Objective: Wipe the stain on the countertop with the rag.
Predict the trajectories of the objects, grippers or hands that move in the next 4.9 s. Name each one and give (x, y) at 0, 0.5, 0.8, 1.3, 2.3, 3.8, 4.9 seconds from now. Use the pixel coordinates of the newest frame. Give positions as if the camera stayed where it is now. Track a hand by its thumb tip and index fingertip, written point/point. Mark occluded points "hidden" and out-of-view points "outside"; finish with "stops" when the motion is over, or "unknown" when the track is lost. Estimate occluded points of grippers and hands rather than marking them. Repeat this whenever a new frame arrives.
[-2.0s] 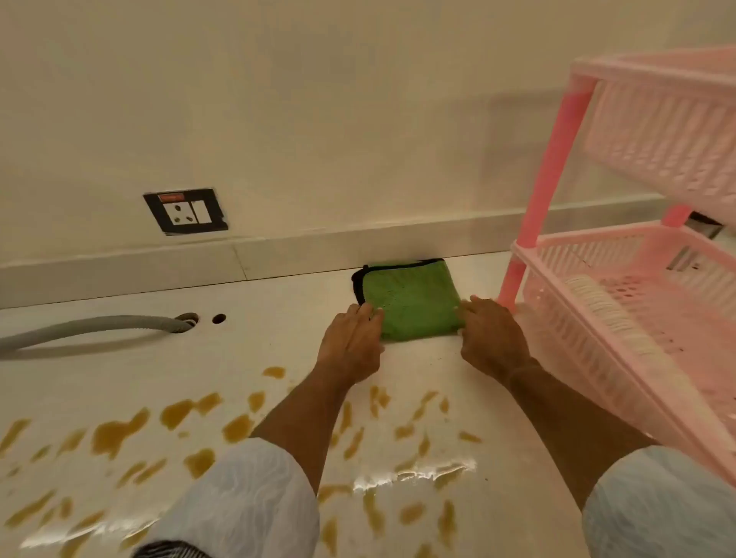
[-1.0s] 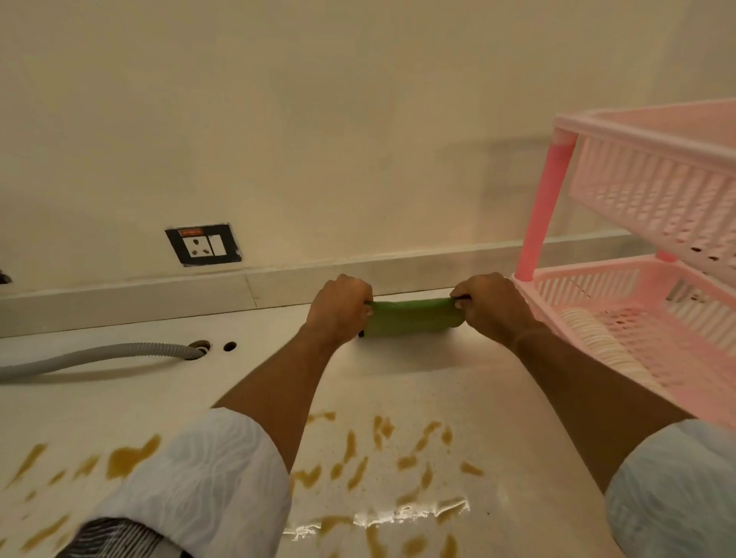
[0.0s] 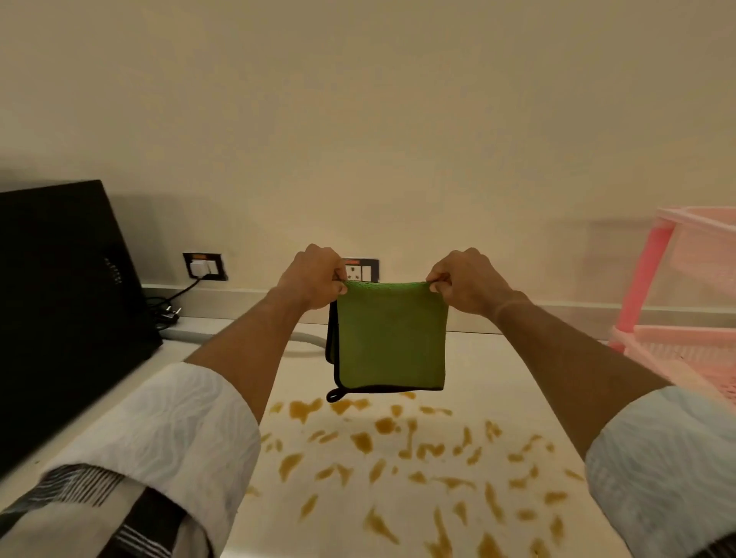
green rag with black trim: (390, 336) (263, 348) (232, 342) (221, 394) (242, 413) (228, 462) (315, 425)
left hand: (340, 291)/(343, 285) (216, 309)/(220, 304) (195, 305)/(200, 304) (179, 406)/(185, 403) (191, 412)/(198, 383) (187, 412)/(195, 382) (232, 410)/(236, 378)
right hand: (441, 284)/(429, 281) (307, 305)/(302, 303) (273, 306)/(271, 307) (262, 405)/(263, 401) (207, 406)/(236, 378) (187, 484)/(215, 433) (280, 424)/(310, 390)

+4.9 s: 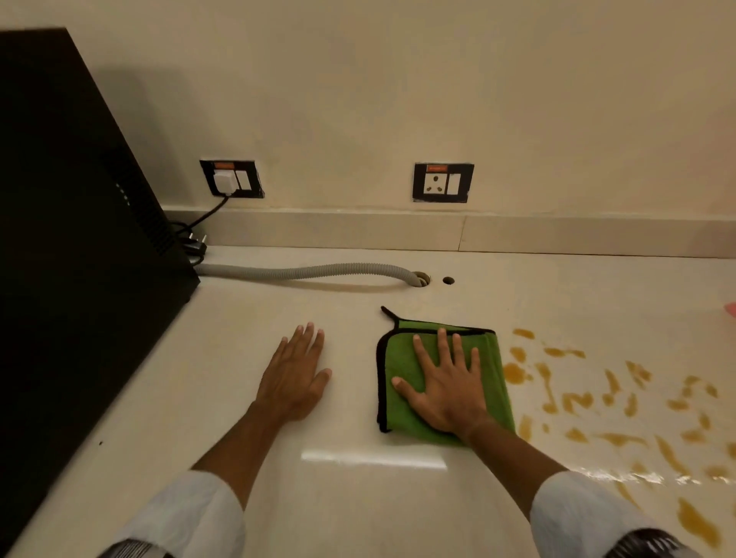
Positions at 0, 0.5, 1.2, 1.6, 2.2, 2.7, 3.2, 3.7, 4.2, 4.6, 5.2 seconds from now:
green rag with black trim: (444, 383) (474, 397) (532, 394) (507, 385) (526, 419) (572, 438) (589, 389) (573, 368) (569, 368) (633, 410) (699, 469)
left hand: (330, 367)/(321, 327) (377, 374)/(367, 334) (398, 380)/(384, 340) (397, 380)/(384, 339) (398, 379)/(385, 339) (399, 382)/(386, 343) (479, 391)/(461, 341) (501, 401)/(482, 352) (501, 401)/(482, 353) (499, 398)/(482, 352) (515, 404)/(490, 354)
right hand: (400, 384)/(417, 338) (426, 403)/(433, 352) (489, 380)/(501, 341) (465, 394)/(468, 347) (479, 426)/(487, 373) (521, 434)/(530, 380) (548, 367)/(565, 334) (537, 352)/(544, 321) (527, 364)/(524, 329) (580, 403)/(579, 360) (646, 466)/(628, 407)

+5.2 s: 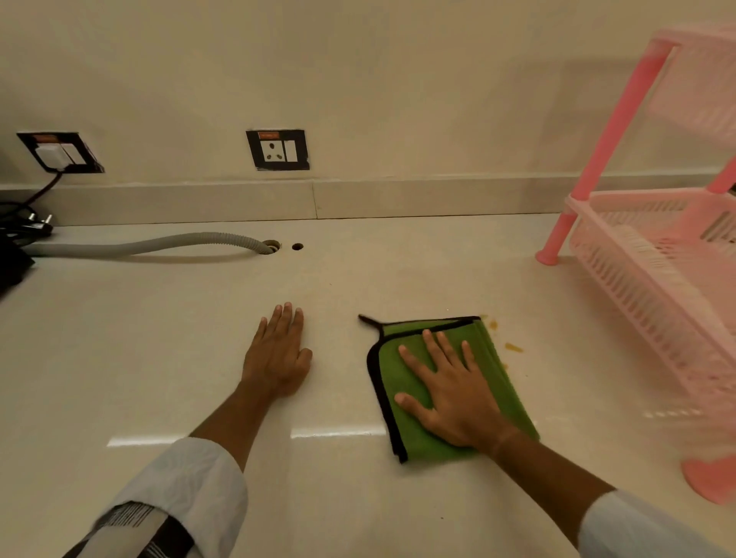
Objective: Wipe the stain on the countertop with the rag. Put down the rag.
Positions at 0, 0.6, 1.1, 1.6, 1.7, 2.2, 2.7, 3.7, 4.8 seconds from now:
green rag with black trim: (445, 387) (469, 351) (500, 351) (471, 352) (470, 324) (454, 347) (453, 363) (460, 366) (478, 336)
left hand: (308, 348)/(300, 307) (366, 357)/(350, 318) (367, 357)/(349, 317) (366, 356)/(349, 315) (367, 356)/(349, 315) (366, 356)/(349, 316) (366, 358)/(350, 317) (457, 418)/(438, 364) (428, 327)/(426, 317)
right hand: (400, 388)/(406, 342) (432, 336)/(459, 299) (467, 331)/(498, 301) (444, 332)/(457, 299) (445, 307)/(464, 281) (434, 333)/(441, 301) (424, 346)/(434, 311) (483, 392)/(478, 367) (532, 322)/(522, 329)

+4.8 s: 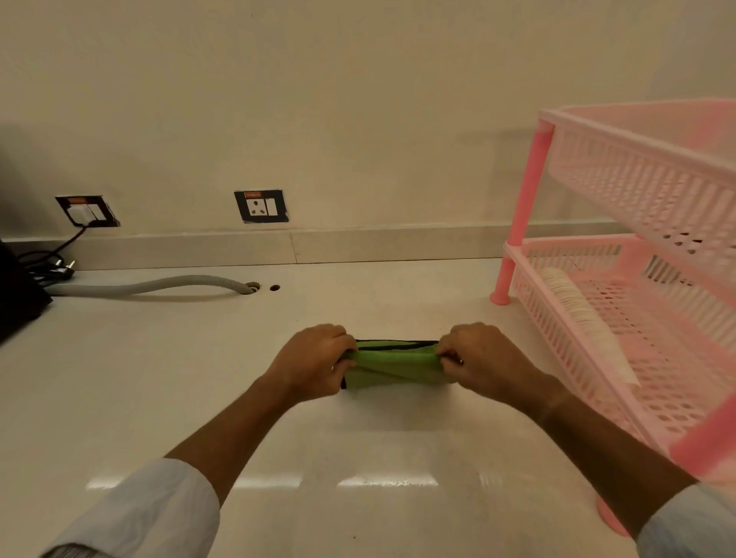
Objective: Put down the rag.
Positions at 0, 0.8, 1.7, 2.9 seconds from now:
green rag with black trim: (397, 364) (411, 269) (425, 286) (423, 285)
left hand: (351, 355)/(352, 346) (372, 228)/(375, 224) (401, 311)/(398, 305) (419, 296)/(408, 270)
right hand: (443, 352)/(438, 358) (461, 226)/(451, 230) (461, 307)/(464, 309) (421, 290)/(436, 268)

